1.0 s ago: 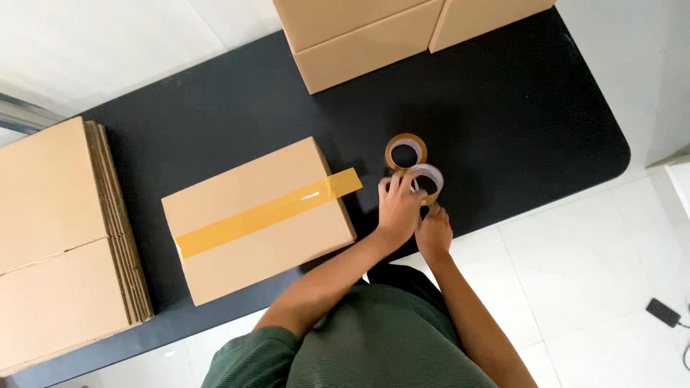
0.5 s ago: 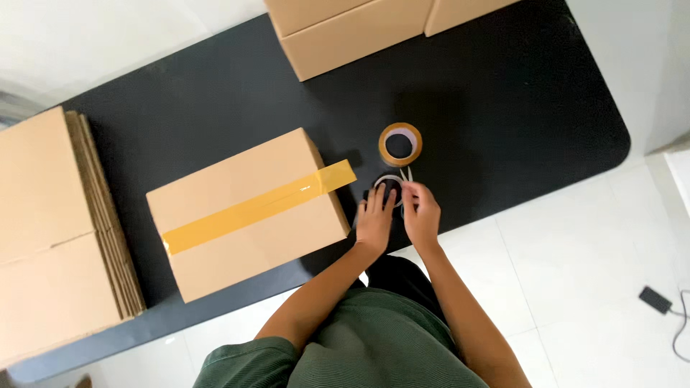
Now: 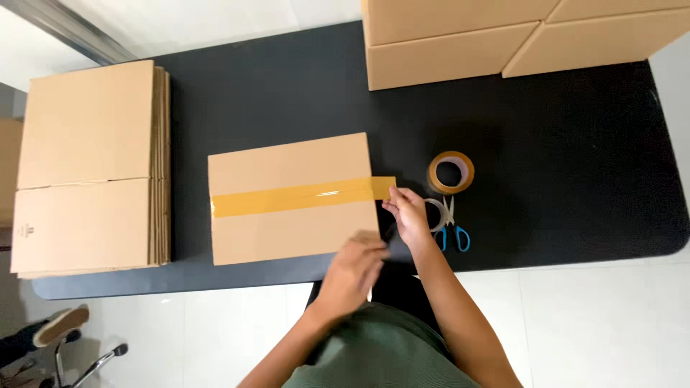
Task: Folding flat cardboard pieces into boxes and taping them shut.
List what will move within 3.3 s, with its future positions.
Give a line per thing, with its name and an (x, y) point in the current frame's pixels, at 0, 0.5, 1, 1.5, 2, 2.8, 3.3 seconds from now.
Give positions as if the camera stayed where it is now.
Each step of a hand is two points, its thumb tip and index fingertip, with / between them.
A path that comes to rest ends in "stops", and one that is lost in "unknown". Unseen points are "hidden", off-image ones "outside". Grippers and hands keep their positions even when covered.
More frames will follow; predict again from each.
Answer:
taped cardboard box: (294, 198) (296, 195) (278, 198) (285, 204) (285, 149) outside outside
left hand: (388, 266)/(395, 262) (340, 231)/(324, 198) (309, 220)/(280, 189) (237, 187)/(215, 179) (169, 227)/(181, 157) (328, 14)/outside outside
right hand: (388, 185)/(387, 190) (378, 190)/(391, 195) (362, 198)/(377, 176) (379, 204)/(388, 190) (441, 199)/(447, 174) outside outside

